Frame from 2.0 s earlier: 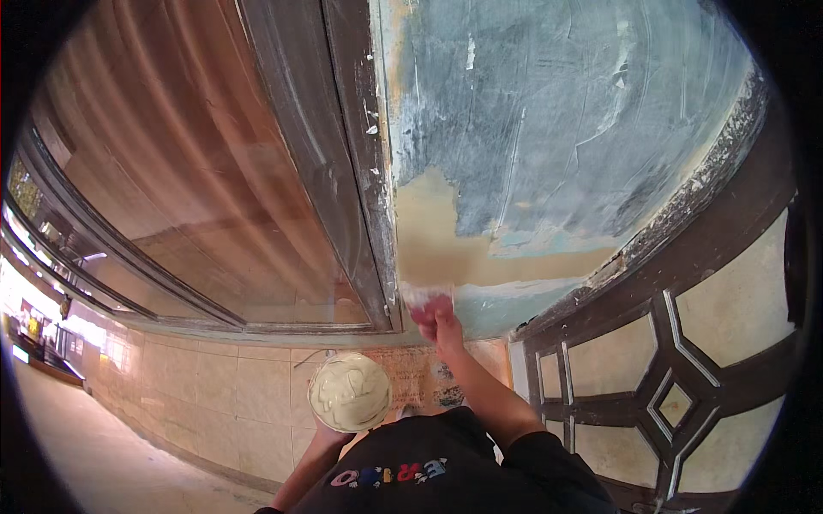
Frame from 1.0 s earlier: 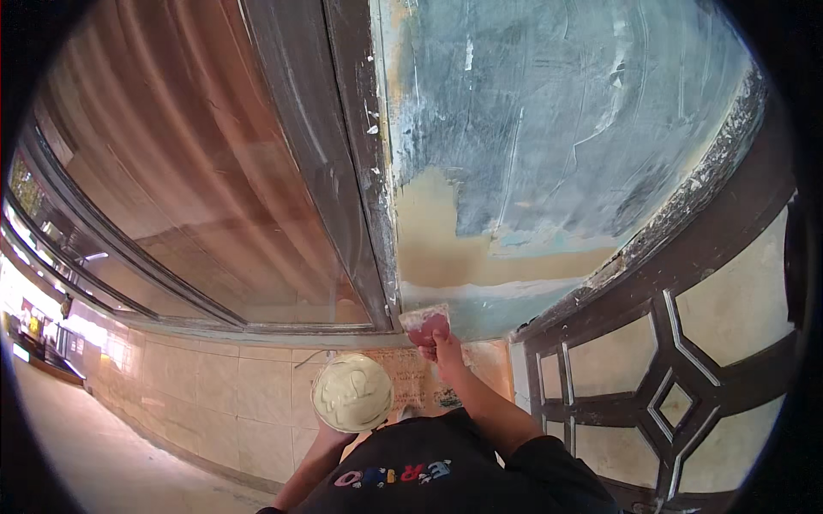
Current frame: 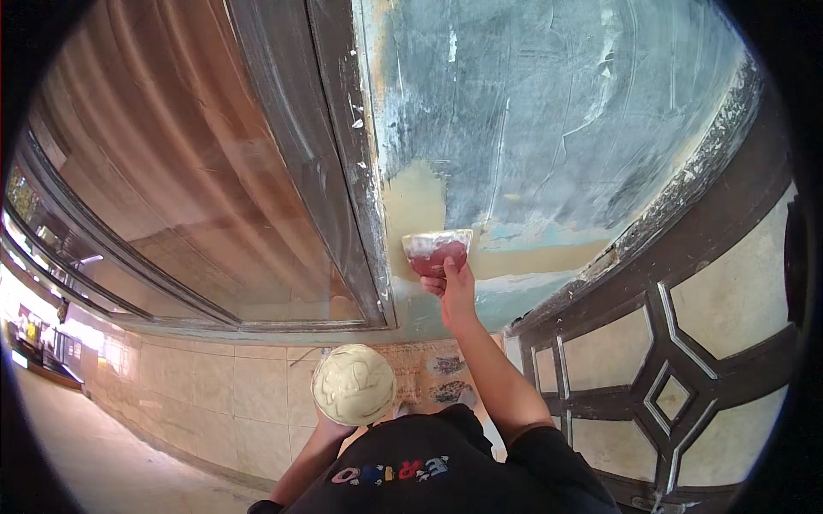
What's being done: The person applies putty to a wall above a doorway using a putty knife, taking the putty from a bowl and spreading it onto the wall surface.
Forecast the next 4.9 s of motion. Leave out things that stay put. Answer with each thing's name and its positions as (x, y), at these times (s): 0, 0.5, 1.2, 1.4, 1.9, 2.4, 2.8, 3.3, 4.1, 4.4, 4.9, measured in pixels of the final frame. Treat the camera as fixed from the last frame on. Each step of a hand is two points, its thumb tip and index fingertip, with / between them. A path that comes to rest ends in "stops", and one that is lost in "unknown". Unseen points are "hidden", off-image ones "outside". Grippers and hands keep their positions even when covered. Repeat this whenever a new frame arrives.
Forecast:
red putty scraper: (437, 252) (424, 266) (424, 272) (431, 303) (447, 303) (426, 260) (466, 276) (576, 269) (577, 254) (574, 252) (571, 261)
round bowl of cream putty: (354, 384) (356, 385) (360, 378) (359, 378) (364, 375) (386, 372) (406, 368) (430, 361) (512, 315) (517, 322) (525, 331)
left hand: (378, 408)/(353, 367) (380, 412)/(347, 363) (384, 405)/(356, 357) (386, 403)/(359, 356) (384, 401)/(361, 355) (408, 395)/(385, 348) (431, 393)/(413, 351) (456, 383)/(436, 341) (466, 308)/(510, 284) unknown
right hand: (448, 258)/(444, 254) (440, 266)/(430, 267) (441, 265)/(430, 266) (442, 301)/(432, 305) (453, 302)/(453, 304) (439, 269)/(449, 269) (478, 280)/(486, 278) (587, 274)/(587, 276) (591, 285)/(593, 274) (585, 291)/(588, 280) (585, 297)/(584, 293)

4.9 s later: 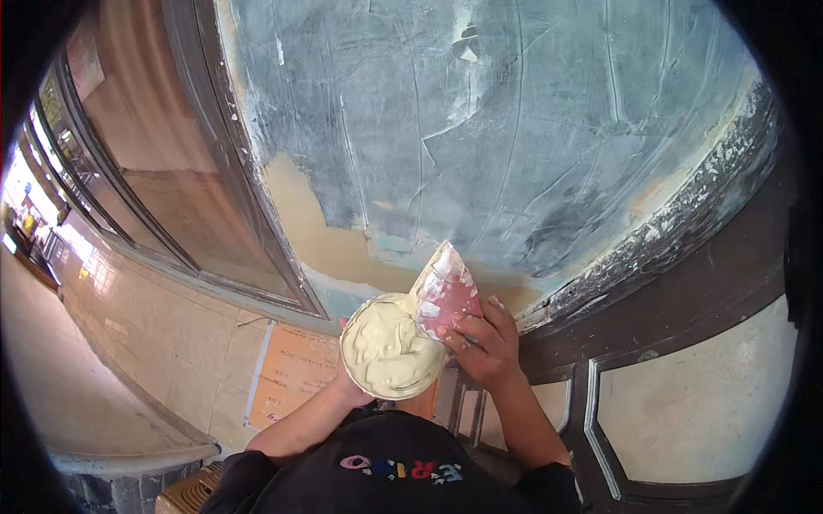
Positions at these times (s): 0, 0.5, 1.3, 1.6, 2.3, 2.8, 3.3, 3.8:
red putty scraper: (445, 293) (437, 304) (403, 311) (390, 280) (434, 306) (440, 311) (440, 311) (463, 320)
round bowl of cream putty: (385, 352) (395, 365) (314, 359) (291, 348) (285, 330) (285, 323) (289, 323) (304, 336)
right hand: (454, 339)/(446, 332) (455, 345)/(455, 335) (411, 315)/(414, 315) (397, 290)/(403, 295) (441, 312)/(443, 314) (446, 314)/(453, 322) (446, 315)/(448, 321) (472, 327)/(476, 336)

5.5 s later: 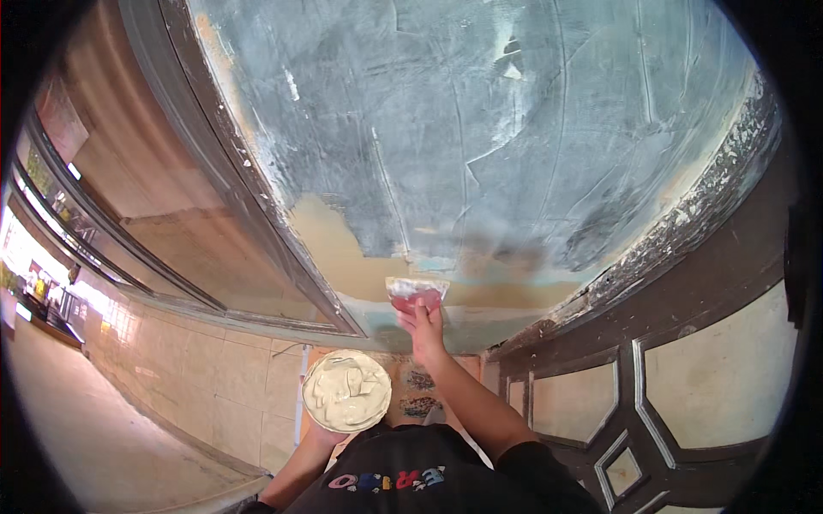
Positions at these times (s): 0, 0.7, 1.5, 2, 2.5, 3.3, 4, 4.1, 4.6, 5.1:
red putty scraper: (417, 294) (413, 323) (465, 340) (405, 262) (432, 281) (495, 289) (431, 326) (432, 332) (438, 351) (486, 323)
round bowl of cream putty: (347, 391) (320, 375) (312, 360) (308, 360) (312, 358) (337, 352) (390, 361) (395, 366) (424, 380) (403, 392)
left hand: (313, 387)/(350, 368) (329, 395)/(324, 359) (285, 354)/(320, 341) (275, 339)/(319, 340) (276, 345)/(320, 339) (327, 353)/(351, 329) (344, 336)/(401, 326) (350, 341)/(407, 330) (379, 360)/(429, 344) (370, 380)/(409, 368)
right hand: (419, 303)/(417, 300) (418, 323)/(416, 322) (467, 339)/(475, 344) (427, 285)/(428, 276) (441, 301)/(432, 290) (505, 311)/(507, 308) (440, 360)/(436, 344) (445, 364)/(437, 348) (454, 378)/(442, 367) (503, 321)/(499, 314)

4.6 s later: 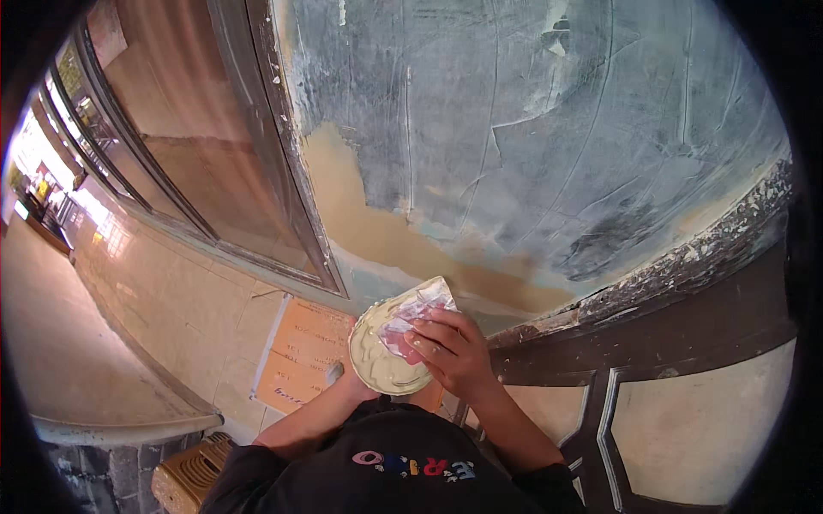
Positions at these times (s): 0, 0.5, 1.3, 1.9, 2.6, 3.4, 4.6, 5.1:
red putty scraper: (415, 319) (471, 308) (417, 253) (442, 221) (405, 266) (467, 205) (383, 259) (406, 271)
round bowl of cream putty: (393, 348) (370, 356) (316, 338) (310, 325) (310, 317) (292, 311) stops
left hand: (354, 316)/(408, 314) (339, 335)/(382, 333) (287, 319)/(323, 313) (301, 313)/(324, 303) (312, 345)/(320, 302) (288, 329)/(306, 296) (291, 342)/(297, 295) (270, 306)/(302, 296)
right hand: (425, 352)/(416, 335) (488, 311)/(486, 302) (437, 263)/(441, 252) (452, 248)/(453, 238) (420, 269)/(419, 266) (458, 236)/(461, 232) (395, 268)/(379, 256) (411, 291)/(419, 288)

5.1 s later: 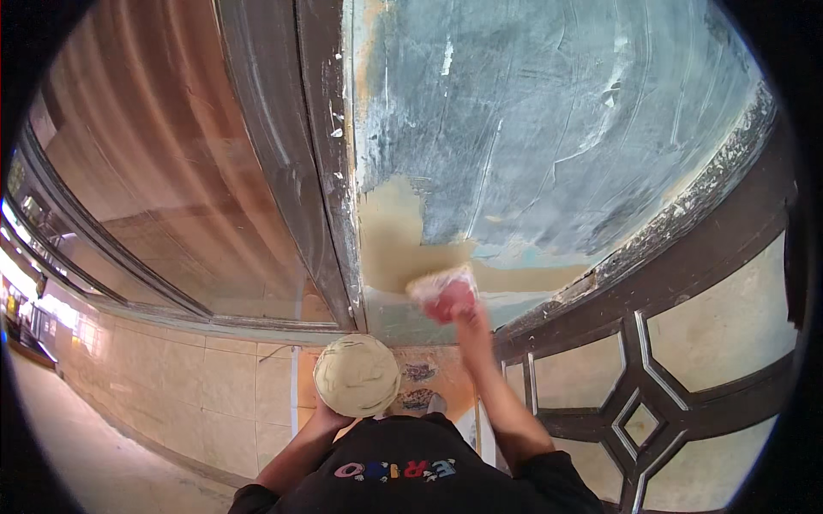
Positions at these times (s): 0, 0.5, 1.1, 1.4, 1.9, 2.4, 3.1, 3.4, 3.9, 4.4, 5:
red putty scraper: (445, 293) (415, 270) (406, 315) (503, 298) (424, 283) (508, 333) (505, 330) (537, 279) (534, 299) (497, 329) (530, 294)
round bowl of cream putty: (356, 375) (349, 378) (360, 378) (383, 372) (402, 372) (430, 364) (459, 362) (478, 358) (463, 365) (461, 368) (454, 351)
left hand: (338, 375)/(355, 351) (375, 410)/(353, 360) (378, 405)/(358, 360) (399, 404)/(383, 353) (422, 401)/(407, 354) (452, 390)/(437, 346) (446, 359)/(454, 339) (472, 365)/(475, 340) (444, 363)/(459, 346) (440, 365)/(455, 347) (406, 353)/(451, 319)
right hand: (457, 309)/(460, 303) (425, 279)/(420, 274) (417, 317)/(423, 319) (511, 299)/(508, 300) (435, 293)/(440, 290) (517, 334)/(516, 336) (515, 328)/(512, 330) (546, 285)/(543, 286) (542, 299)/(540, 298) (502, 335)/(502, 330) (546, 300)/(549, 285)

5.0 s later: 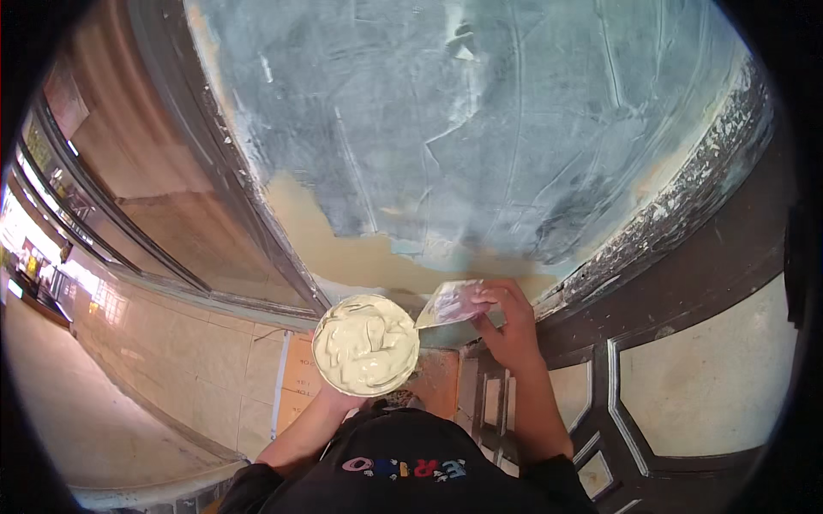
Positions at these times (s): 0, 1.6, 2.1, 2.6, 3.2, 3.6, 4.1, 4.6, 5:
red putty scraper: (455, 302) (399, 317) (386, 320) (421, 288) (364, 237) (366, 269) (406, 266) (410, 263) (393, 262)
round bowl of cream putty: (365, 346) (323, 338) hidden hidden (290, 342) (291, 339) (284, 336) (284, 336) (291, 339)
left hand: (313, 335)/(372, 313) (278, 323)/(325, 310) unknown
right hand: (477, 312)/(480, 295) (419, 325)/(419, 316) (410, 327)/(410, 320) (430, 291)/(440, 283) (384, 250)/(388, 241) (374, 277)/(383, 280) (413, 270)/(420, 272) (416, 267)/(424, 269) (403, 267)/(413, 268)

